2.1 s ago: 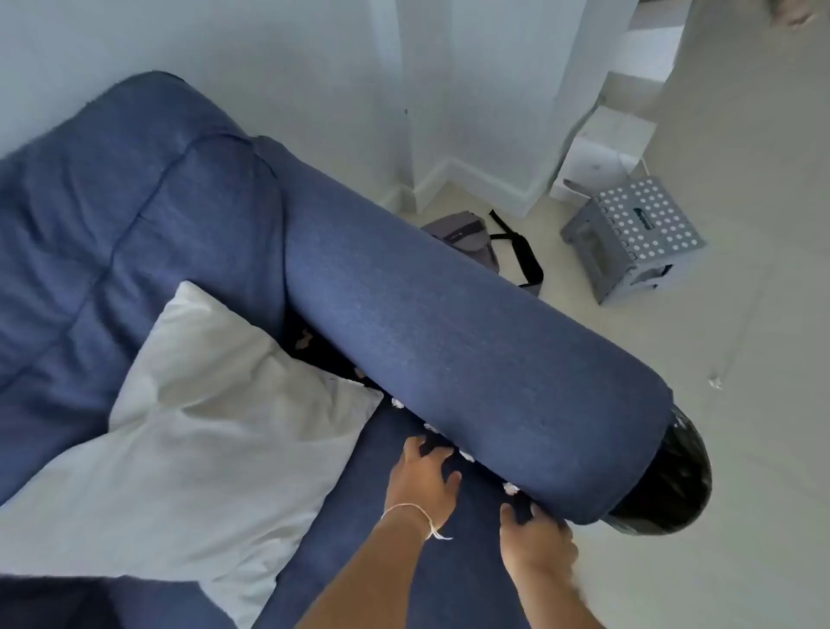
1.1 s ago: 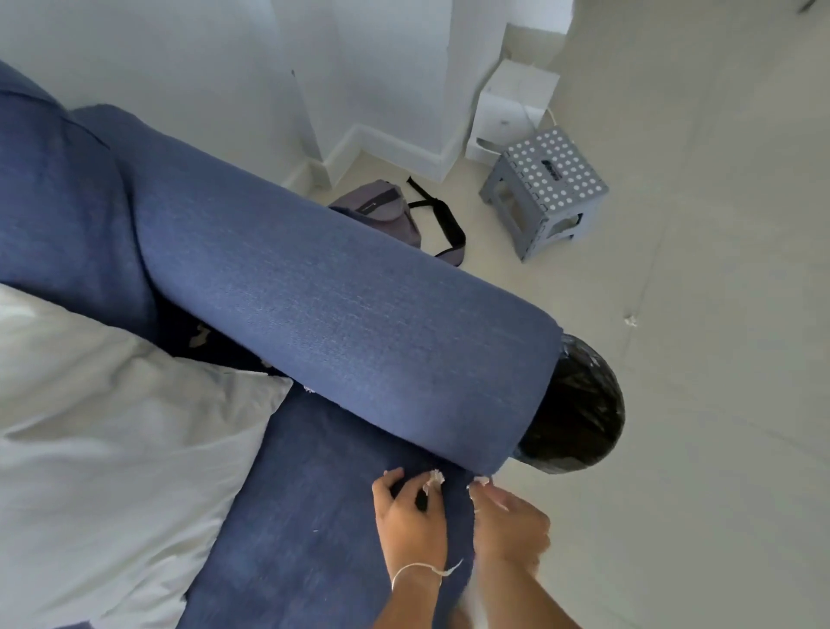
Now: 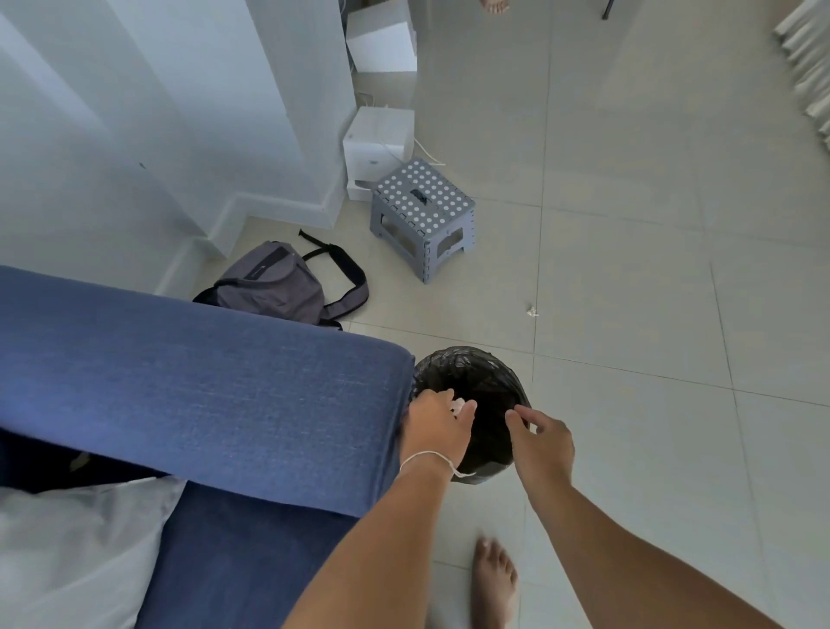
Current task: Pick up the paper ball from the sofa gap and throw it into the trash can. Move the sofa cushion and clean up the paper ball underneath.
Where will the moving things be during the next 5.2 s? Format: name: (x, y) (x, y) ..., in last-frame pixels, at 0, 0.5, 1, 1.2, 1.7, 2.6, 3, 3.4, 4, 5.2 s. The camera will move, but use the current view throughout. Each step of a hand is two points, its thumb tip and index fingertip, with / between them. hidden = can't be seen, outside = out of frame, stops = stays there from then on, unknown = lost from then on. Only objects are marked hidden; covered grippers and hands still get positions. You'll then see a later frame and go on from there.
white cushion: (71, 558) (71, 558) (71, 558) (71, 558) (71, 558) (71, 558) (71, 558) (71, 558) (71, 558) outside
white paper ball: (224, 493) (224, 493) (224, 493) (224, 493) (293, 489) (432, 482) (474, 417) hidden hidden hidden
white paper ball: (191, 483) (191, 483) (191, 483) (191, 483) (205, 475) (253, 426) (465, 385) hidden hidden hidden
left hand: (468, 397)/(452, 389) (316, 321)/(309, 297) (165, 479)/(171, 470) (193, 488)/(189, 478) (201, 479)/(200, 478) (256, 426)/(251, 421) (465, 388)/(460, 378) (480, 370)/(461, 352) (294, 435)/(274, 402) outside
right hand: (512, 410)/(512, 404) (427, 336)/(425, 338) (177, 555)/(195, 533) (237, 522)/(268, 498) (249, 471)/(292, 486) (444, 488)/(453, 508) (503, 434)/(511, 421) (535, 428)/(533, 417) (366, 369)/(358, 345) outside/(101, 619)

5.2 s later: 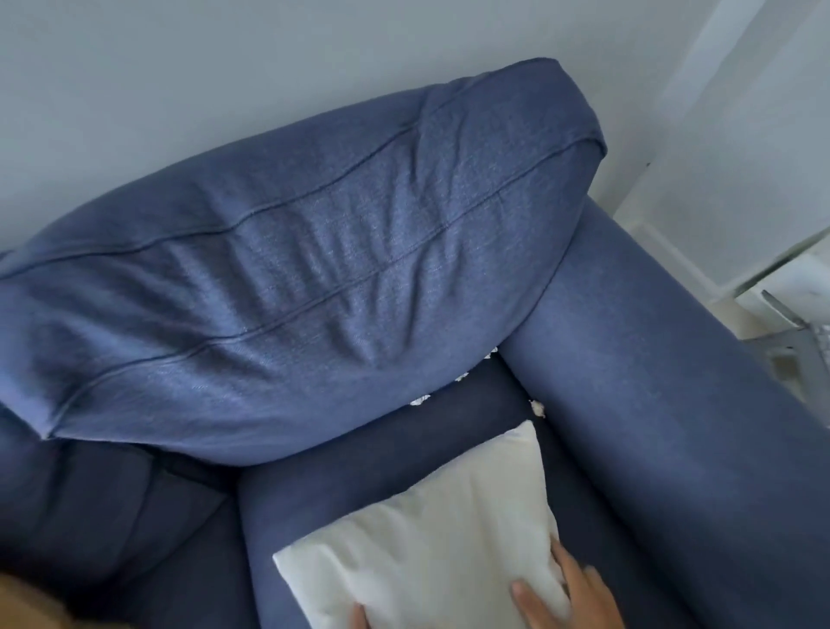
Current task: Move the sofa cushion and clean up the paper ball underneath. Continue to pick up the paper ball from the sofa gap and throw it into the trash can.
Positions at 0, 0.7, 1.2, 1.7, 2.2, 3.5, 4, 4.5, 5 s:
white cushion: (441, 558) (463, 511) stops
white paper ball: (419, 401) hidden hidden (489, 392) outside hidden hidden hidden hidden
white paper ball: (462, 376) hidden hidden (540, 371) outside hidden hidden hidden hidden
left hand: (433, 628)/(367, 578) (428, 399)/(416, 411) (421, 396)/(409, 408) (486, 390)/(481, 390) outside outside (497, 461)/(477, 429) (439, 410)/(422, 402) (422, 408)/(408, 409)
right hand: (510, 594)/(535, 530) (450, 386)/(469, 383) (458, 376)/(469, 380) (532, 376)/(527, 372) outside outside (619, 444)/(615, 421) (486, 386)/(499, 369) (537, 397)/(533, 369)

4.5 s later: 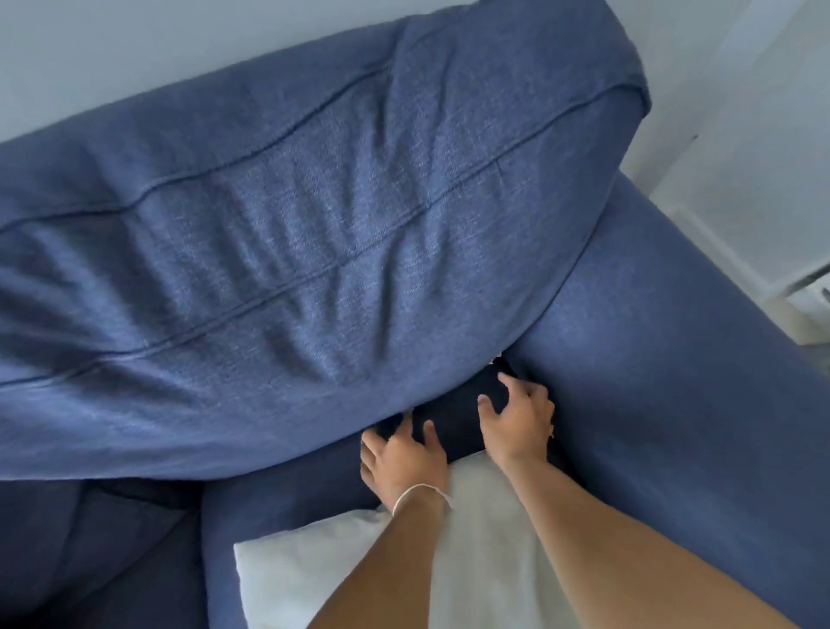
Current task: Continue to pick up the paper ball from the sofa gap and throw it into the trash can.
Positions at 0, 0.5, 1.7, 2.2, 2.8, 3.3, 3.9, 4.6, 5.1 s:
white paper ball: (545, 422) (545, 422) (545, 422) (545, 422) (545, 422) (545, 422) (545, 422) (542, 436) outside
white paper ball: (495, 358) hidden outside outside outside hidden hidden hidden hidden
left hand: (428, 423)/(410, 410) (412, 415)/(397, 415) outside outside outside outside (560, 455)/(543, 413) (547, 436)/(552, 431) outside
right hand: (484, 396)/(502, 375) (547, 408)/(544, 373) outside outside outside outside (663, 396)/(681, 341) (650, 377)/(683, 324) outside

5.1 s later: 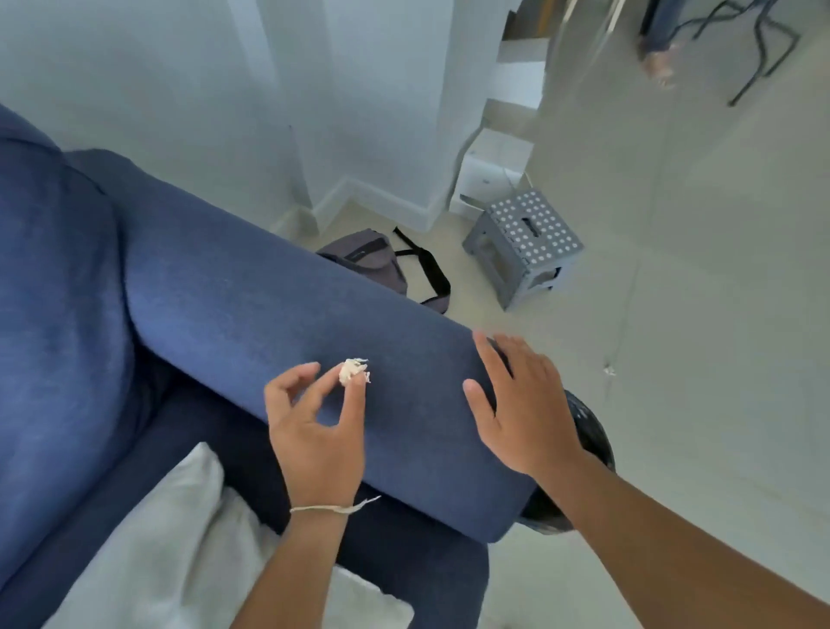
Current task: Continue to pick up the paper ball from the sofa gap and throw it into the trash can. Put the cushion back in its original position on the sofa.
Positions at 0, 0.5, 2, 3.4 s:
white cushion: (195, 564) (195, 564) (195, 564) outside
white paper ball: (354, 372) (622, 420) hidden hidden
left hand: (359, 373)/(352, 365) (645, 422)/(627, 405) (411, 360)/(385, 316) outside
right hand: (473, 381)/(483, 337) (706, 425)/(704, 385) (427, 353)/(426, 318) (14, 433)/(51, 365)

